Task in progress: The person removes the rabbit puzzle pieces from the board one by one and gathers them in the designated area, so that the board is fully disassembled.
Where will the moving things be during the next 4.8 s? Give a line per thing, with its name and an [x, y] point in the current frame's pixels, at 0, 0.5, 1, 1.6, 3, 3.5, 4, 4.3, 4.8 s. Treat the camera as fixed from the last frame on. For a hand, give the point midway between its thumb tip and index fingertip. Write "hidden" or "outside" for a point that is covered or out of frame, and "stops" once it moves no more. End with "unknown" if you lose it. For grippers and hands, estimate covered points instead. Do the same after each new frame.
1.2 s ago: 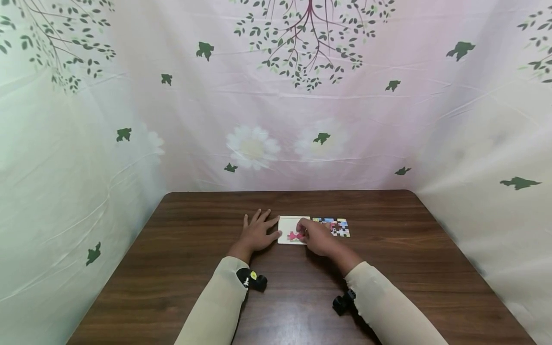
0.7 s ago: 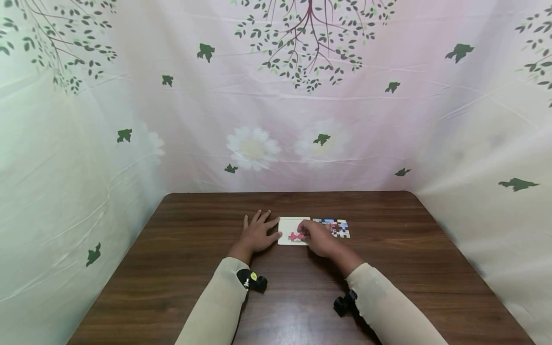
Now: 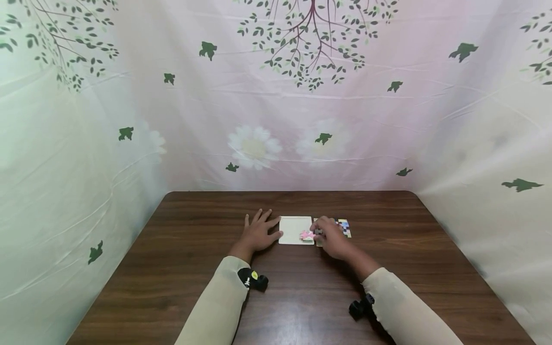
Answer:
pink puzzle piece: [306, 235] [321, 236] [327, 236] [333, 239] [333, 243] [333, 242] [333, 242] [333, 244] hidden
right hand: [317, 236] [331, 238] [337, 239] [344, 241] [342, 245] [343, 246] [343, 246] [341, 242] [328, 239]

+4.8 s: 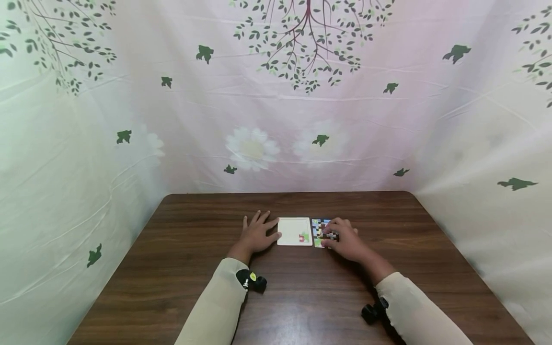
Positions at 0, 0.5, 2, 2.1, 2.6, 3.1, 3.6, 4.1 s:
green and red puzzle piece: [304, 238] [304, 238] [304, 238] [303, 238] [303, 237] [303, 238] [305, 237] [316, 235]
right hand: [327, 241] [317, 241] [310, 241] [309, 241] [309, 240] [310, 242] [312, 240] [323, 238]

